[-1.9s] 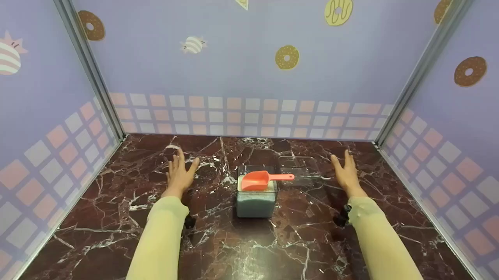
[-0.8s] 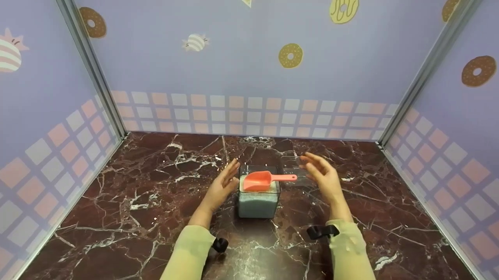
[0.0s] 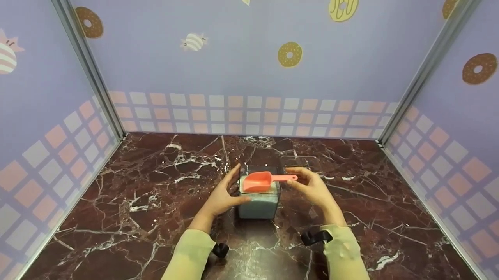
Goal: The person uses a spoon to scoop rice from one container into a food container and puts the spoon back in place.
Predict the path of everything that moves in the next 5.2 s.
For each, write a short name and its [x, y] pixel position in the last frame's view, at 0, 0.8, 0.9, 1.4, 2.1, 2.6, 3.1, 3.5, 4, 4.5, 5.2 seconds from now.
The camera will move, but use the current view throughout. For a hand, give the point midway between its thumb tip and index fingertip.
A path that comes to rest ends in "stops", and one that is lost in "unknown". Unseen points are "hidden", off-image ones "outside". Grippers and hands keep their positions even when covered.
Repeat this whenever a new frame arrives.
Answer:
orange plastic scoop: [265, 180] [267, 181] [267, 180] [269, 176] [276, 171] [273, 175] [271, 178] [270, 180] [268, 182] stops
right hand: [284, 173] [282, 177] [283, 176] [284, 171] [287, 161] [287, 164] [286, 169] [284, 174] [278, 177] [277, 178] [281, 179]

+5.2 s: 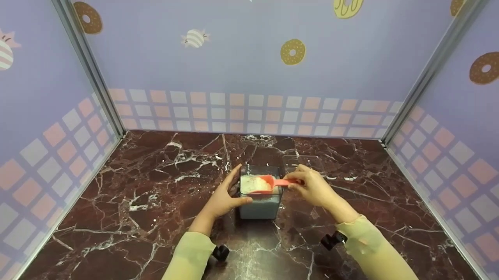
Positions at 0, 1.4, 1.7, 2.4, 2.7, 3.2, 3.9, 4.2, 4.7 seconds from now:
orange plastic scoop: [268, 184] [277, 177] [291, 166] [315, 163] [316, 166] [320, 165] [319, 163] [319, 161] [313, 156]
right hand: [283, 180] [293, 176] [307, 167] [328, 163] [330, 162] [334, 165] [333, 162] [333, 159] [329, 156]

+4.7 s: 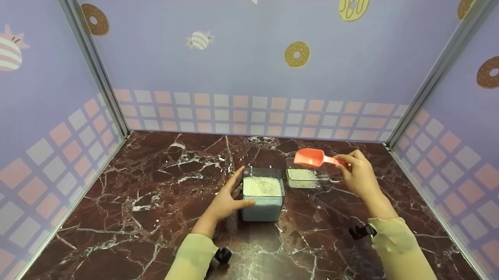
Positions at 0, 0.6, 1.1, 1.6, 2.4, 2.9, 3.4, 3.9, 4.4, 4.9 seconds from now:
orange plastic scoop: [317, 159] [304, 162] [291, 171] [286, 175] [272, 185] [270, 188] stops
right hand: [332, 159] [321, 161] [308, 165] [300, 166] [286, 176] [281, 181] [278, 181] [277, 182] [278, 183] [281, 182]

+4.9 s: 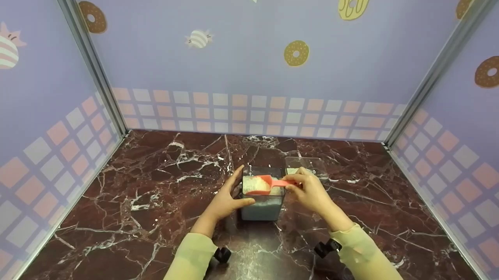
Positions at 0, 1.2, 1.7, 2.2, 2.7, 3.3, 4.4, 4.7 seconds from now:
orange plastic scoop: [267, 184] [273, 181] [280, 175] [302, 163] [315, 166] [321, 168] [323, 160] [315, 157]
right hand: [281, 181] [287, 180] [295, 176] [316, 166] [328, 166] [333, 165] [336, 158] [330, 156]

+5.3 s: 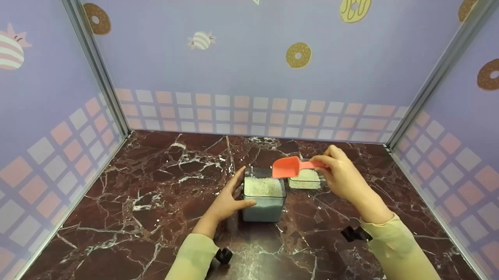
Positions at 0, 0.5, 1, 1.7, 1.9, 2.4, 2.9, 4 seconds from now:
orange plastic scoop: [294, 166] [281, 175] [272, 182] [275, 184] [274, 185] [271, 186] stops
right hand: [310, 162] [297, 164] [279, 172] [284, 177] [281, 179] [280, 179] [277, 180] [282, 181]

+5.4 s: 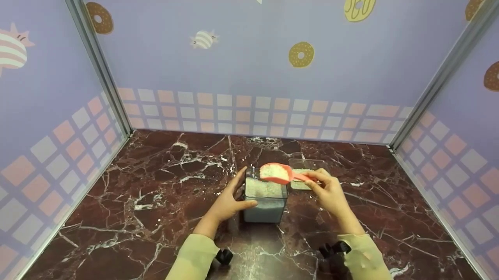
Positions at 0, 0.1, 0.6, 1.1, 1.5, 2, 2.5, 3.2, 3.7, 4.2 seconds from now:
orange plastic scoop: [284, 174] [288, 172] [311, 164] [319, 170] [321, 174] [327, 174] [330, 174] [329, 172] stops
right hand: [300, 175] [304, 173] [327, 168] [333, 173] [334, 173] [338, 174] stops

